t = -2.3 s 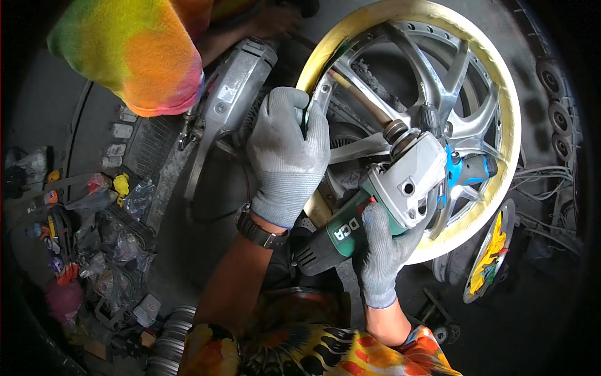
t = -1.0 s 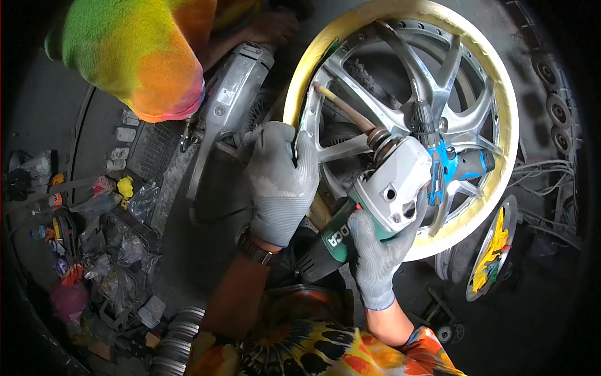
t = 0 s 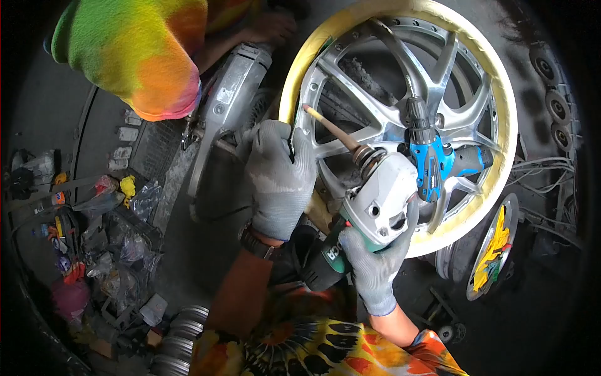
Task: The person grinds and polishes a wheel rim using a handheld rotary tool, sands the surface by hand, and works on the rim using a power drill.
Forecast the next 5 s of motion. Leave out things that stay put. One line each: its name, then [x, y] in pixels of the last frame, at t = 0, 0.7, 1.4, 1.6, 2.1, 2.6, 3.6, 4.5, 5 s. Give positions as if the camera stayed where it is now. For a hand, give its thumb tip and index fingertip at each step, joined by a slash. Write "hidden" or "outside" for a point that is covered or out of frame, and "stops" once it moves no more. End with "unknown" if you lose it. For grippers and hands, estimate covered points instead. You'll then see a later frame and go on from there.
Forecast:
green DCA angle grinder with long polishing bit: [364, 218] [375, 217] [395, 213] [401, 204] [406, 205] [407, 201] [414, 178] [417, 178] [422, 169]
curved metal guard strip with green tape: [300, 92] [305, 88] [305, 85] [304, 85] [303, 99] [299, 102] [295, 105] [292, 109] [292, 110]
left hand: [302, 129]/[289, 133] [300, 138]/[285, 134] [304, 135]/[295, 138] [305, 137]/[294, 136] [308, 159]/[289, 137] [304, 160]/[284, 135] [301, 160]/[278, 147] [302, 162]/[280, 151] [302, 163]/[278, 153]
right hand: [340, 234]/[407, 190] [347, 234]/[404, 181] [366, 236]/[415, 175] [373, 228]/[418, 162] [384, 225]/[427, 154] [394, 217]/[423, 146] [410, 187]/[426, 118] [410, 190]/[424, 121] [414, 182]/[420, 110]

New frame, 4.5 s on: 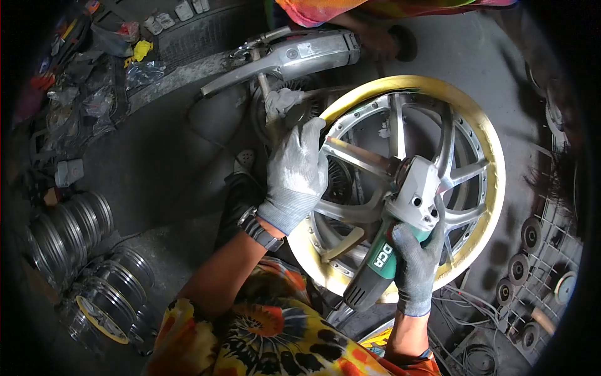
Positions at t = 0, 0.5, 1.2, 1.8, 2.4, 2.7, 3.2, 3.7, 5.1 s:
green DCA angle grinder with long polishing bit: [399, 224] [408, 219] [408, 217] [409, 213] [406, 215] [403, 218] [398, 226] [406, 224] [415, 219]
curved metal guard strip with green tape: [357, 103] [355, 104] [358, 102] [359, 102] [358, 103] [358, 103] [360, 102] [360, 101] [341, 112]
left hand: [326, 144]/[319, 121] [324, 144]/[316, 121] [325, 143]/[317, 120] [326, 144]/[318, 121] [325, 145]/[318, 121] [327, 145]/[319, 121] [327, 143]/[321, 121] [323, 149]/[319, 120] [430, 173]/[438, 176]
right hand: [394, 225]/[430, 192] [404, 221]/[433, 182] [399, 220]/[429, 183] [406, 214]/[436, 184] [407, 213]/[441, 190] [405, 216]/[438, 192] [388, 228]/[428, 193] [402, 222]/[430, 189] [425, 204]/[435, 183]

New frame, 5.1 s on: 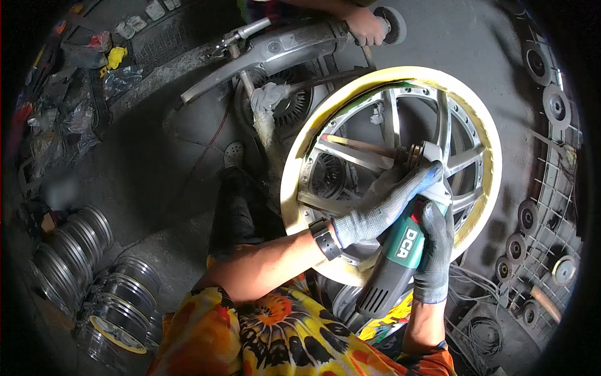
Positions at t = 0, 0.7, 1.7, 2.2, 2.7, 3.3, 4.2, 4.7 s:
left hand: [429, 172]/[436, 171] [438, 165]/[442, 173] [435, 162]/[439, 167] [434, 166]/[438, 169] [439, 168]/[442, 168] [440, 173]/[441, 170] [435, 173]/[438, 180] [431, 174]/[435, 180]
right hand: [425, 204]/[433, 177] [439, 195]/[424, 180] [435, 192]/[424, 177] [434, 193]/[428, 176] [438, 198]/[428, 179] [432, 207]/[440, 176] [426, 206]/[434, 178] [427, 204]/[425, 182]

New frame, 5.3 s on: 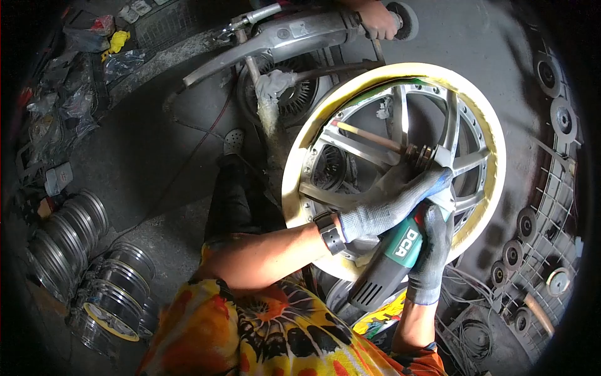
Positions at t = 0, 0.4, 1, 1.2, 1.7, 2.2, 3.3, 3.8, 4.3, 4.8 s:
green DCA angle grinder with long polishing bit: [419, 214] [417, 216] [420, 212] [420, 214] [419, 215] [418, 217] [370, 256] [339, 240] [336, 204] [345, 192]
curved metal guard strip with green tape: [341, 103] [341, 103] [341, 103] [341, 103] [341, 103] [341, 103] [341, 103] [341, 103] [377, 84] [380, 85]
left hand: [440, 174]/[443, 179] [437, 175]/[440, 183] [443, 173]/[444, 176] [443, 174]/[445, 179] [445, 170]/[446, 177] [451, 174]/[451, 174] [420, 243]/[414, 240] [371, 223]/[379, 205] [376, 99]/[371, 90] [383, 102]/[378, 96]
right hand: [427, 207]/[439, 181] [425, 208]/[438, 181] [435, 203]/[434, 181] [436, 205]/[435, 183] [439, 204]/[436, 183] [429, 206]/[441, 186] [390, 269]/[387, 243] [368, 266]/[366, 232] [350, 213]/[367, 204] [369, 196]/[383, 195]

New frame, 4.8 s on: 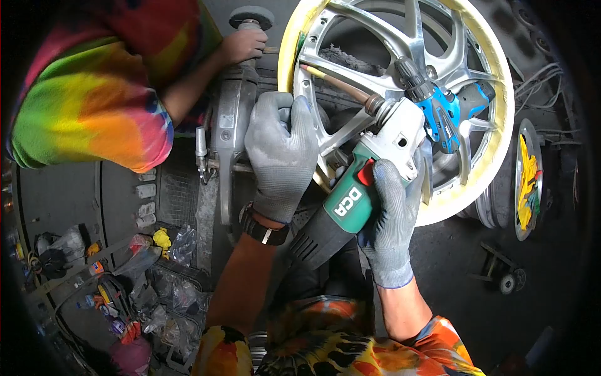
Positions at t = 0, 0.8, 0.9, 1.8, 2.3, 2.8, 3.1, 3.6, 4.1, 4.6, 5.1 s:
green DCA angle grinder with long polishing bit: [368, 177] [369, 179] [371, 184] [372, 180] [414, 233] [491, 322] [498, 334] [520, 305] [530, 284] [536, 280] [530, 281]
curved metal guard strip with green tape: [298, 80] [297, 80] [297, 80] [298, 81] [299, 74] [289, 105] stops
left hand: [303, 99]/[296, 100] [302, 101]/[297, 104] [300, 99]/[295, 103] [302, 102]/[296, 105] [304, 102]/[289, 96] [370, 247]/[367, 223] [367, 237]/[358, 209] [416, 235]/[390, 202] [419, 233]/[391, 208] [504, 202]/[501, 185] [470, 256]/[455, 258]
right hand: [379, 163]/[398, 136] [375, 171]/[394, 145] [376, 177]/[396, 147] [380, 168]/[390, 144] [441, 230]/[415, 199] [510, 335]/[511, 290] [510, 349]/[518, 310] [532, 317]/[535, 280] [541, 295]/[543, 259] [542, 293]/[544, 257] [537, 289]/[538, 258]

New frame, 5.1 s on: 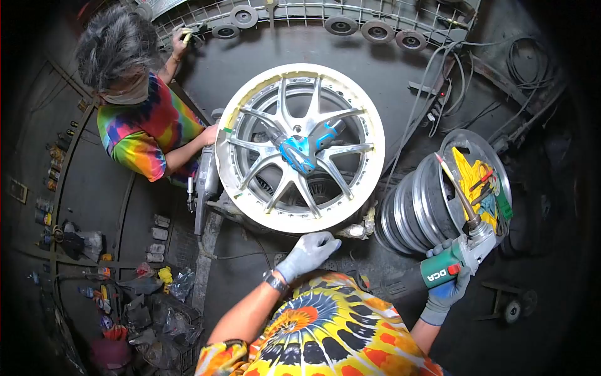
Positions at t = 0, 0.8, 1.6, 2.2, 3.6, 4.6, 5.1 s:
green DCA angle grinder with long polishing bit: [451, 263] [326, 203] [439, 223] [490, 208] [483, 213] [431, 204] [431, 204]
small silver air die grinder: [191, 193] [191, 193] [191, 193] [191, 193] [191, 193] [183, 196] [149, 245]
left hand: [337, 241]/[330, 247] [290, 259]/[322, 241] [348, 264]/[369, 241] [338, 213]/[337, 211] [225, 162]/[213, 161] [188, 201]/[185, 199] [155, 251]/[154, 257]
right hand: [468, 268]/[454, 235] [402, 239]/[373, 197] [427, 233]/[424, 235] [482, 224]/[484, 219] [495, 219]/[498, 217] [253, 243]/[261, 230] [176, 280]/[163, 240]

